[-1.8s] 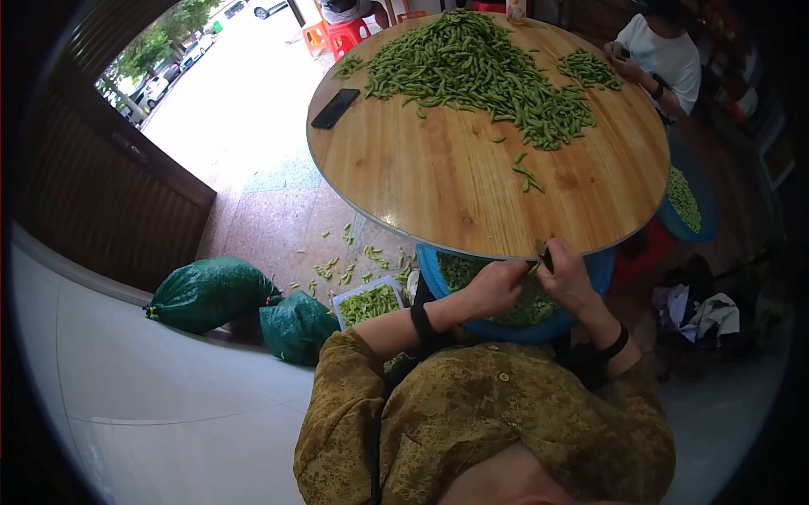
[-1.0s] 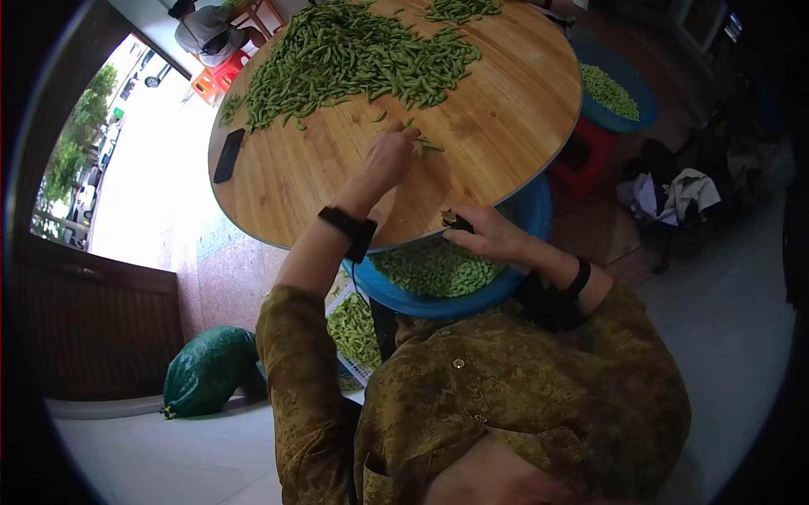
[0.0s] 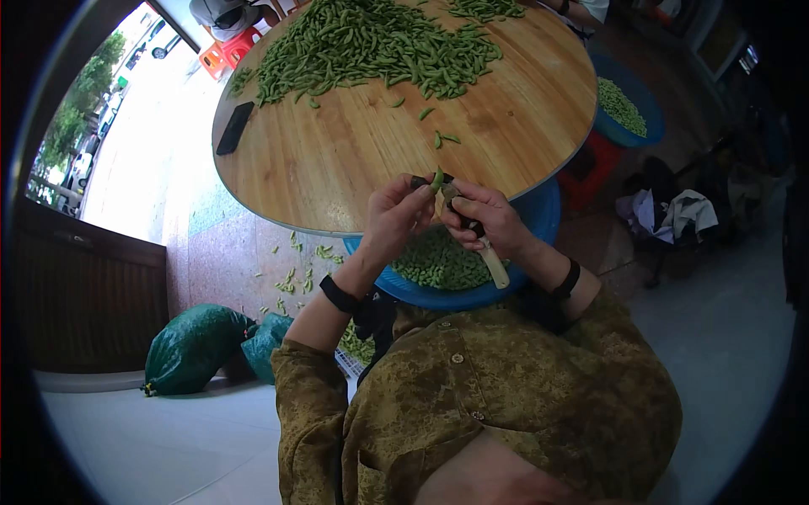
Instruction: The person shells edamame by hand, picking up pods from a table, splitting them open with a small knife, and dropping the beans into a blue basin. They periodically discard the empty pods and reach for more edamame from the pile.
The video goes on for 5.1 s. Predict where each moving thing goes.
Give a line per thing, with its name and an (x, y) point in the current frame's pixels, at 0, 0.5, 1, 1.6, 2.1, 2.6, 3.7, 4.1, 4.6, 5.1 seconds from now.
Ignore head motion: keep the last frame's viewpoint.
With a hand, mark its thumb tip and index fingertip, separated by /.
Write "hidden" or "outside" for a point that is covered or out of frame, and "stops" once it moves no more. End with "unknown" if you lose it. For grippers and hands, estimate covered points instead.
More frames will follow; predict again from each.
small knife with cream handle: (480, 240) (482, 242) (493, 248) (485, 223) (463, 205) (457, 221) (480, 211) (508, 220) (484, 236) (494, 238)
green edamame pod: (437, 181) (441, 179) (443, 188) (443, 188) (448, 209) (449, 215) hidden hidden hidden hidden
green edamame pod: (426, 114) (426, 114) (426, 114) (426, 114) (426, 114) (426, 114) (425, 112) (441, 135) (437, 178) (442, 188)
left hand: (425, 187)/(432, 189) (428, 186)/(434, 181) (439, 196)/(432, 187) (437, 196)/(439, 211) (444, 220)/(441, 219) (443, 228)/(449, 224) (425, 114)/(418, 112) (444, 135)/(440, 143) (429, 183)/(433, 186) (430, 188)/(444, 182)
right hand: (459, 200)/(436, 190) (459, 195)/(441, 191) (467, 200)/(444, 191) (454, 205)/(452, 200) (455, 214)/(456, 192) (455, 229)/(458, 212) (465, 222)/(475, 215) (487, 176)/(478, 177) (457, 200)/(434, 182) (468, 196)/(455, 197)

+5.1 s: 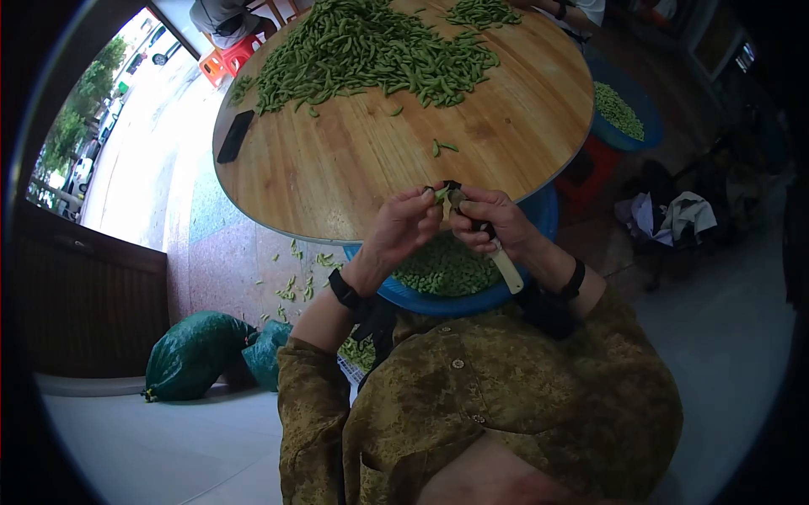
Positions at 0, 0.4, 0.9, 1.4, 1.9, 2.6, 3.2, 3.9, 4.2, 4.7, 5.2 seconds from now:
small knife with cream handle: (492, 245) (494, 254) (487, 249) (495, 249) (494, 259) (506, 241) (490, 246) (492, 248) (488, 228) (480, 223) (500, 204)
green edamame pod: (440, 196) (441, 198) (441, 198) (447, 211) hidden hidden hidden hidden hidden hidden hidden
green edamame pod: (436, 149) (436, 149) (436, 149) (436, 149) (436, 149) (439, 146) (450, 187) (453, 193) (451, 213) (454, 220) hidden
left hand: (428, 197)/(442, 190) (436, 208)/(428, 204) (436, 193)/(438, 203) (436, 215)/(445, 209) (405, 248)/(399, 239) (435, 151)/(438, 144) (444, 191)/(446, 195) (447, 198)/(448, 200) (444, 203)/(449, 207) (444, 217)/(447, 222) (390, 198)/(387, 192)
right hand: (466, 204)/(452, 205) (466, 207)/(441, 198) (459, 212)/(449, 214) (465, 222)/(452, 206) (467, 230)/(446, 213) (483, 196)/(478, 204) (468, 208)/(449, 190) (469, 210)/(451, 188) (473, 224)/(454, 213) (460, 233)/(462, 228) (483, 212)/(486, 214)

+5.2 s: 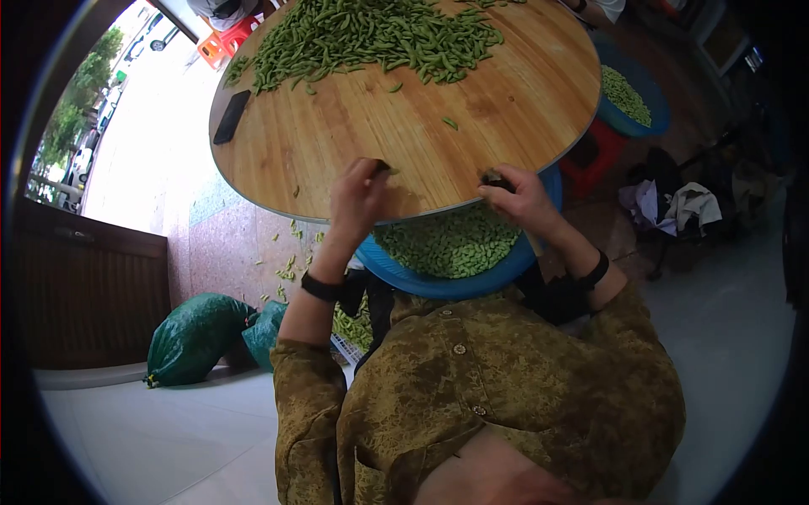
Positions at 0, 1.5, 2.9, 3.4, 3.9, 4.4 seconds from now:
small knife with cream handle: (502, 184) (496, 224) (491, 232) (504, 233) (502, 242) (498, 241)
green edamame pod: (450, 122) (458, 163) (449, 175) (452, 189) (449, 187) (449, 182)
left hand: (387, 176)/(384, 170) (448, 164)/(452, 172) (442, 176)/(444, 168) (439, 188)/(449, 184) (445, 195)/(441, 187) (439, 176)/(447, 175)
right hand: (484, 192)/(487, 194) (476, 179)/(455, 171) (466, 196)/(447, 179) (477, 197)/(455, 194) (473, 191)/(450, 183) (471, 188)/(453, 183)

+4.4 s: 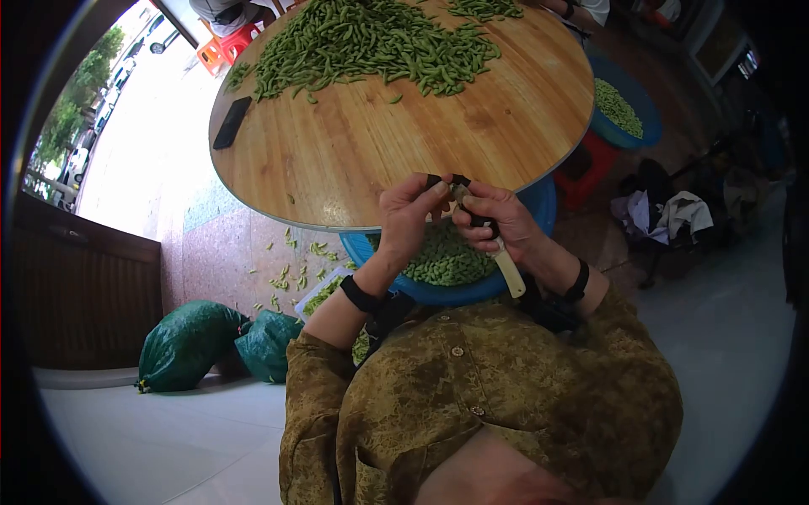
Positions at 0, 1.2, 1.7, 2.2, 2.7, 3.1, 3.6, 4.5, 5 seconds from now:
small knife with cream handle: (497, 246) (486, 235) (487, 240) (487, 247) (481, 242) (477, 237) (489, 221) (500, 232) (475, 237)
green edamame pod: (450, 189) (450, 199) (442, 207) (445, 212) (442, 211) (435, 221) hidden hidden hidden
curved green edamame pod: (396, 100) (396, 100) (396, 100) (396, 100) (396, 100) (396, 100) (396, 100) (386, 83) (406, 181)
left hand: (440, 184)/(448, 183) (447, 212)/(446, 194) (437, 204)/(437, 207) (437, 211)/(437, 212) (432, 207)/(433, 211) (431, 226)/(430, 221) (301, 199)/(303, 192) (403, 101)/(397, 100) (410, 185)/(409, 178)
right hand: (471, 196)/(454, 191) (462, 194)/(462, 200) (455, 213)/(446, 213) (458, 222)/(433, 208) (454, 223)/(434, 207) (444, 222)/(442, 219) (462, 219)/(459, 215) (477, 207)/(462, 199) (452, 200)/(434, 188)

